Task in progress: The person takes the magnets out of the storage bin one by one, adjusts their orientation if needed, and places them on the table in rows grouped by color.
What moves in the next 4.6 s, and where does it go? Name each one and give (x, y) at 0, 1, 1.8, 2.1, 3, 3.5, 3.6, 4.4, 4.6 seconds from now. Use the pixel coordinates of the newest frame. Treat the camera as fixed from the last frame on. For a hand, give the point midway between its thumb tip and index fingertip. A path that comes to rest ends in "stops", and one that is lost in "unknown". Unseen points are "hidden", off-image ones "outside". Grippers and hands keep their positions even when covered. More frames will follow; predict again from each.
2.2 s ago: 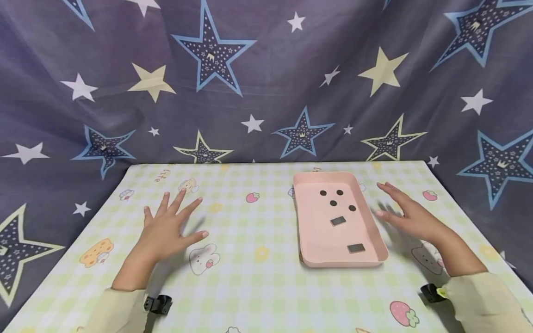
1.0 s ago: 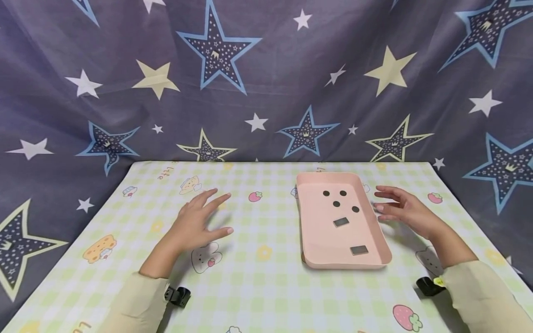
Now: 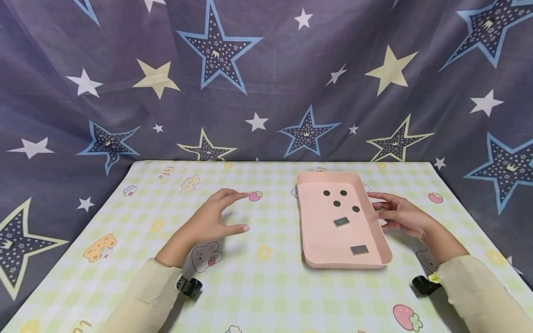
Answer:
left hand: (243, 210) (270, 211) (293, 214) (297, 212) (315, 211) (328, 212) (331, 212) (343, 211) (347, 211)

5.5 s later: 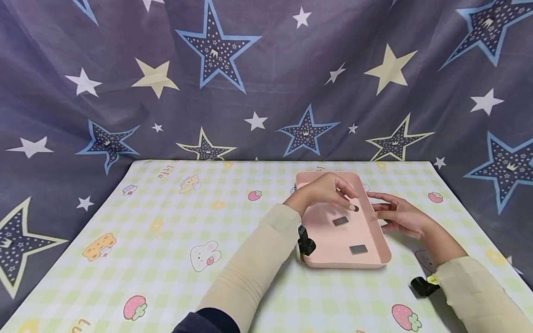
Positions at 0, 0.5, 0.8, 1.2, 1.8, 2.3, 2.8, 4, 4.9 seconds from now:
small gray rectangular magnet: (340, 221) (340, 221) (340, 221) (340, 221) (343, 220) (343, 220) (344, 217) (346, 204) (338, 196)
left hand: (346, 202) (340, 215) (338, 220) (336, 220) (334, 219) (334, 220) (337, 219) (341, 207) (332, 199)

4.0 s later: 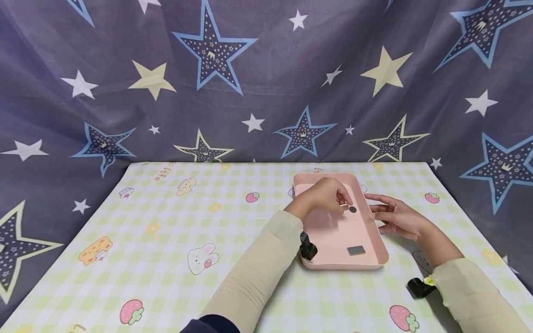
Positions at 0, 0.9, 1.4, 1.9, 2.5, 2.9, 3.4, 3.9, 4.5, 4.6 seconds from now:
small gray rectangular magnet: (343, 205) (335, 197) (322, 198) (309, 194) (286, 192) (273, 199) (266, 205) (270, 203) (269, 208) (269, 209)
left hand: (338, 208) (330, 200) (318, 200) (305, 195) (282, 193) (268, 199) (260, 203) (265, 201) (264, 207) (264, 208)

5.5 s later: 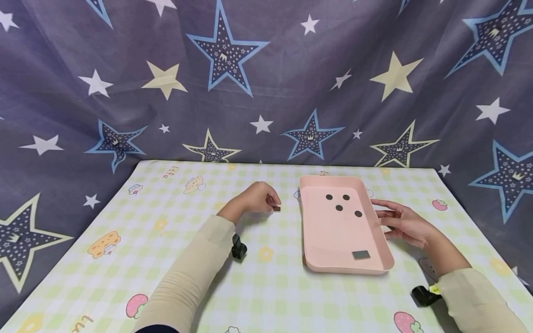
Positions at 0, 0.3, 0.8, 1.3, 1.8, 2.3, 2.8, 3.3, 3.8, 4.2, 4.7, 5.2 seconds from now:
left hand: (268, 207) (272, 204) (279, 199) (294, 199) (307, 204) (319, 209) (332, 213) (344, 218) (356, 220) (362, 232) (359, 250) (352, 253)

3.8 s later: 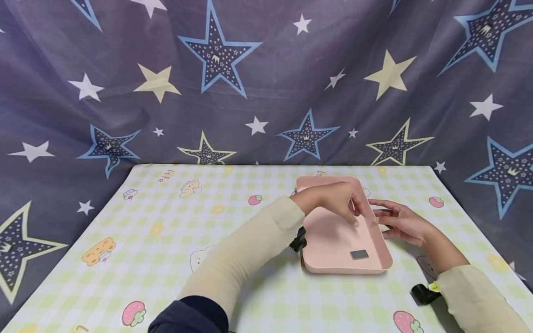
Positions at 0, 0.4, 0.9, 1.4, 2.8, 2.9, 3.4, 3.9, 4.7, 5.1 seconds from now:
gray rectangular magnet: (359, 254) (359, 254) (359, 254) (359, 255) (351, 245) (354, 243) (358, 229) (356, 219) (338, 209) (324, 206)
left hand: (353, 220) (360, 232) (356, 250) (350, 253) (347, 240) (348, 239) (353, 227) (352, 215) (332, 204) (318, 201)

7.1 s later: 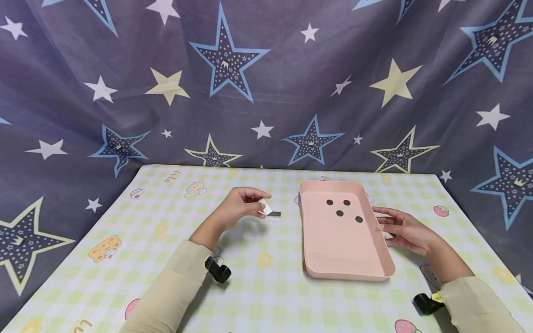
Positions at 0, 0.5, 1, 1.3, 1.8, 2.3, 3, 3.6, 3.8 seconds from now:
gray rectangular magnet: (265, 207) (252, 205) (243, 208) (240, 211) stops
left hand: (261, 201) (246, 204) (236, 207) (232, 209) (232, 209) (232, 210) (231, 213) (234, 208) (237, 206)

